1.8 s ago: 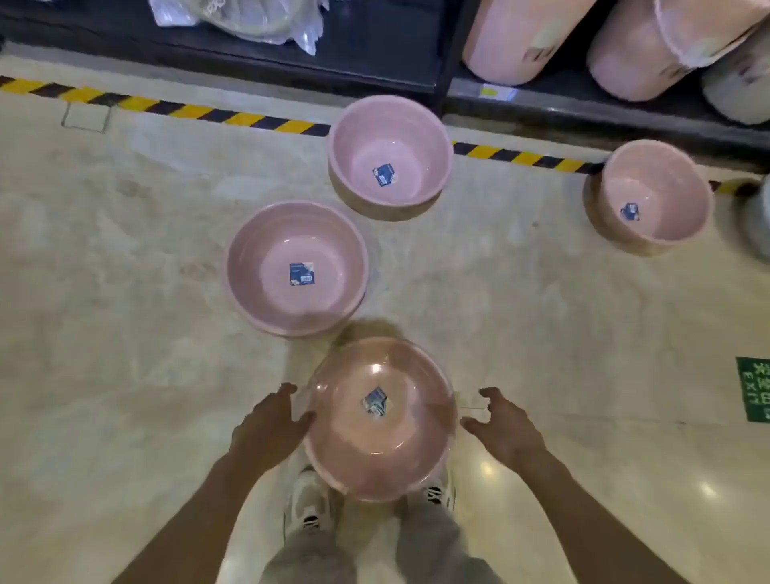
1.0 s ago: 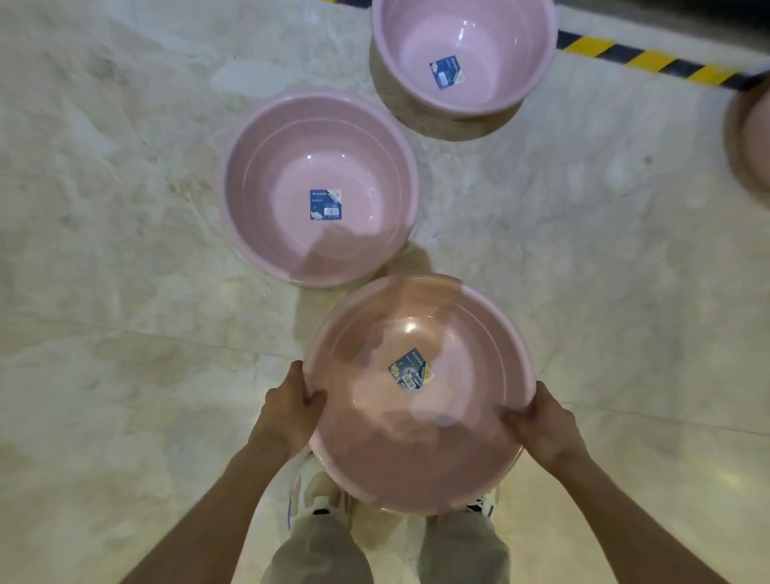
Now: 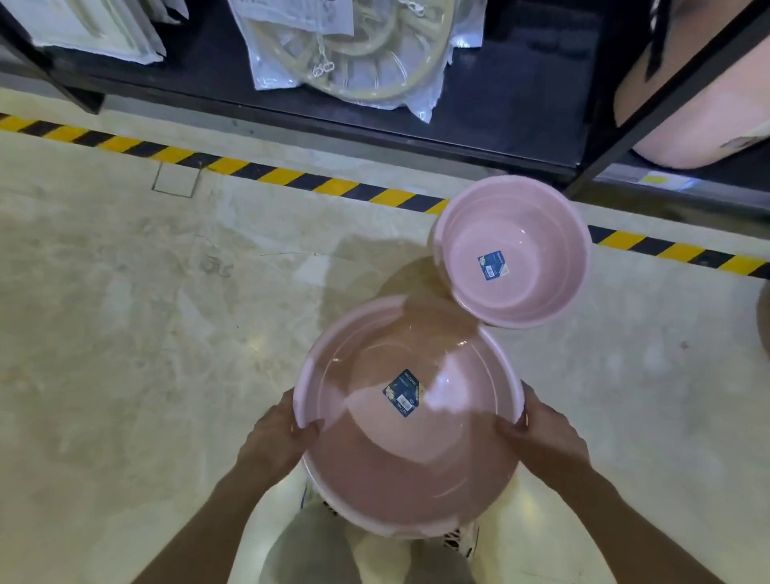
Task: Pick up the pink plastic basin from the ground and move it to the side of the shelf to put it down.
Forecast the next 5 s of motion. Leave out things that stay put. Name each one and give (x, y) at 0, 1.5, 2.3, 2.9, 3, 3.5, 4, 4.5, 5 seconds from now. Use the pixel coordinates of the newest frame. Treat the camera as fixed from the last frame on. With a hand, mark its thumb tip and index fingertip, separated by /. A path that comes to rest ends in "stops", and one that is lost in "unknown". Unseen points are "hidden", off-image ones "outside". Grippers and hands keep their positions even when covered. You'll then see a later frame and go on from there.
pink plastic basin: (408, 415) (487, 296) (514, 246) (524, 248) (542, 248) outside outside outside outside
left hand: (321, 420)/(307, 396) (389, 281)/(372, 279) (455, 233)/(433, 236) (454, 233)/(441, 236) (466, 231)/(450, 234) (715, 208)/(703, 210) outside outside outside
right hand: (493, 412)/(505, 376) (590, 330)/(622, 330) (582, 275)/(595, 277) (585, 290)/(605, 298) (605, 291)/(625, 301) outside outside outside outside

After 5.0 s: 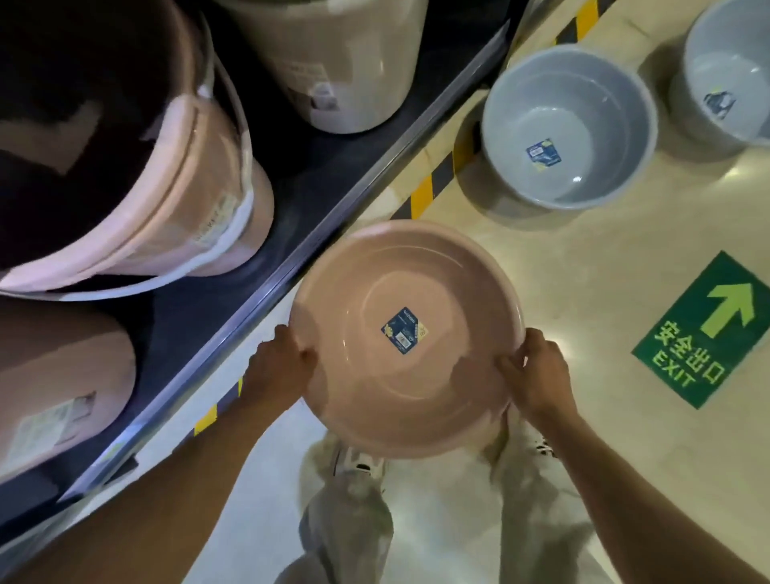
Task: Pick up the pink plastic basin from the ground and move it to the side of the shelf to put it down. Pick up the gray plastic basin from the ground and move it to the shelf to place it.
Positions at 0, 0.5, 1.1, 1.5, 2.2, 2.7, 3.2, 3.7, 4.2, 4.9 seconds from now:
pink plastic basin: (407, 338) (392, 329) (394, 335) (474, 312) (627, 158) (590, 126) (542, 159) (528, 171) (523, 170) (507, 161)
left hand: (312, 341)/(294, 344) (314, 347)/(304, 348) (324, 354)/(317, 336) (409, 292)/(388, 287) (609, 54)/(557, 96) (564, 35)/(535, 58) (514, 103)/(488, 129) (503, 131)/(486, 132) (511, 132)/(481, 129) (752, 23)/(730, 14)
right hand: (501, 359)/(515, 356) (470, 327)/(477, 302) (479, 337)/(489, 332) (603, 318)/(609, 315) outside outside (680, 114)/(690, 119) (648, 136)/(661, 136) (653, 131)/(657, 142) outside

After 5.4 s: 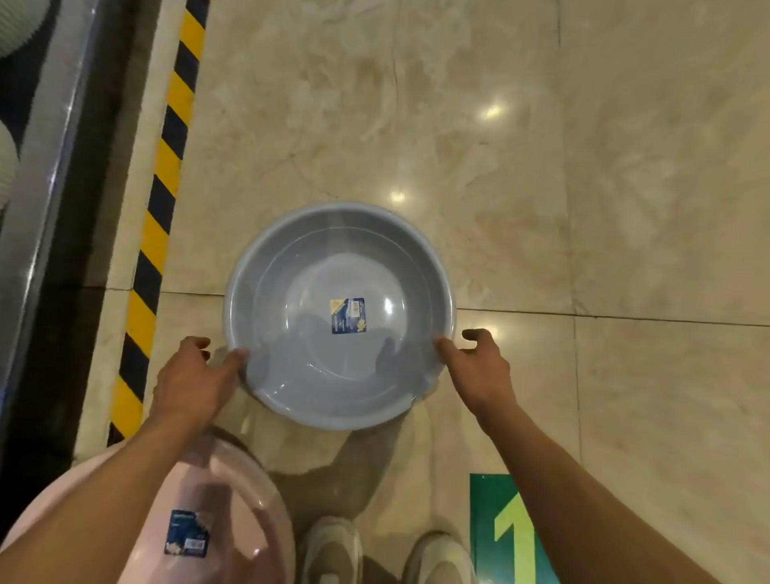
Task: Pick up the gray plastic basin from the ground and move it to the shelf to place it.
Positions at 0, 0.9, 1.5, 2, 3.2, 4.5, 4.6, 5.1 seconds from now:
gray plastic basin: (340, 315) (650, 255) hidden hidden outside outside outside outside
left hand: (247, 346)/(208, 340) (441, 239)/(450, 223) unknown
right hand: (439, 334)/(462, 331) outside unknown

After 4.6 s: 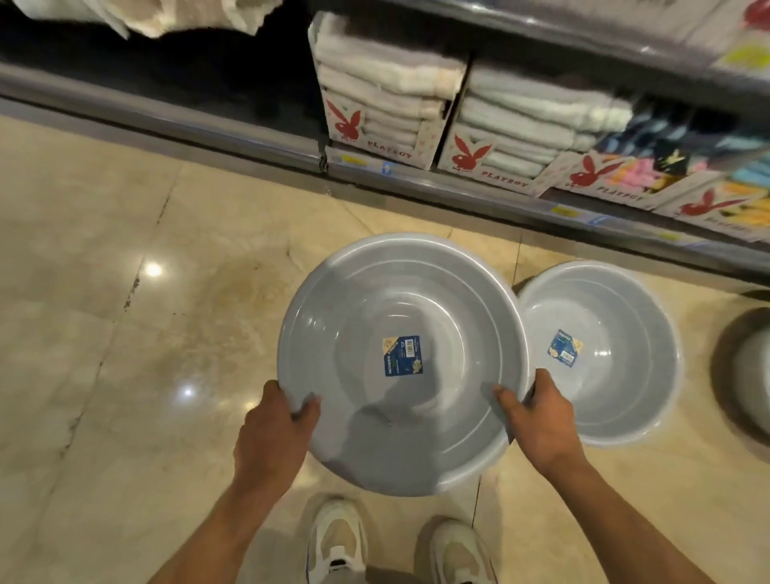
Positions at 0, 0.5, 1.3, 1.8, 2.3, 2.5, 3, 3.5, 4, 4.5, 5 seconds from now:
gray plastic basin: (403, 364) (674, 358) (610, 350) (588, 357) (684, 359) outside outside outside outside outside outside
left hand: (316, 391)/(293, 399) (546, 339)/(512, 343) (538, 340)/(514, 346) (527, 349)/(510, 335) (612, 329)/(614, 316) (739, 337)/(752, 321) outside outside outside outside outside
right hand: (496, 383)/(516, 392) outside (689, 397)/(700, 414) (656, 408)/(671, 425) (752, 432)/(756, 440) outside outside outside outside outside outside

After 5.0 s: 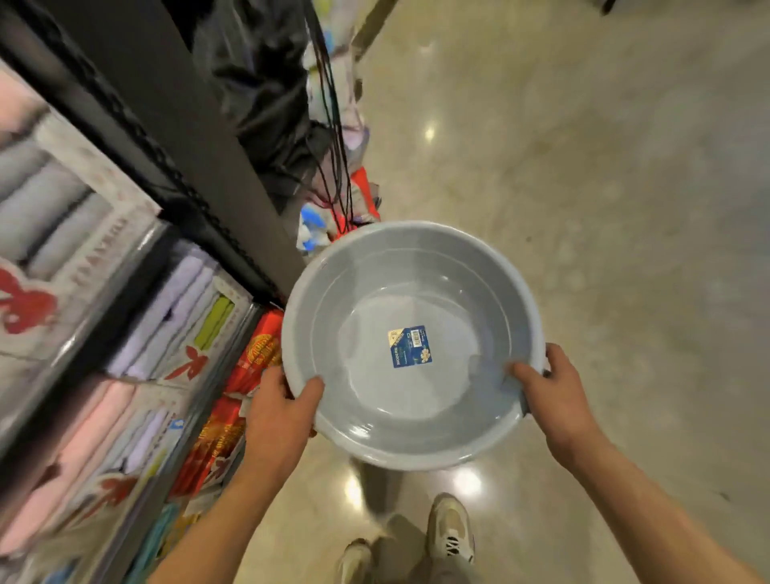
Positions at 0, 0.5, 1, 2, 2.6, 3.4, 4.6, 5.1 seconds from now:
gray plastic basin: (413, 344) hidden hidden hidden hidden hidden outside outside

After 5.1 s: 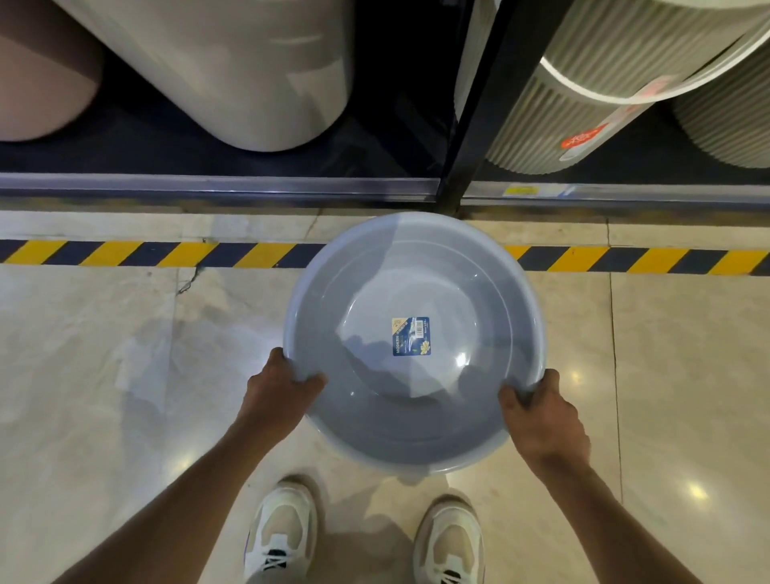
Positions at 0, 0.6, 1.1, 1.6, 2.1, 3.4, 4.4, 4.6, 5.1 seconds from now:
gray plastic basin: (414, 342) (427, 333) hidden hidden hidden hidden hidden hidden hidden
left hand: (324, 374)/(297, 368) (310, 366)/(297, 349) unknown
right hand: (506, 382)/(529, 388) (532, 375)/(528, 361) unknown

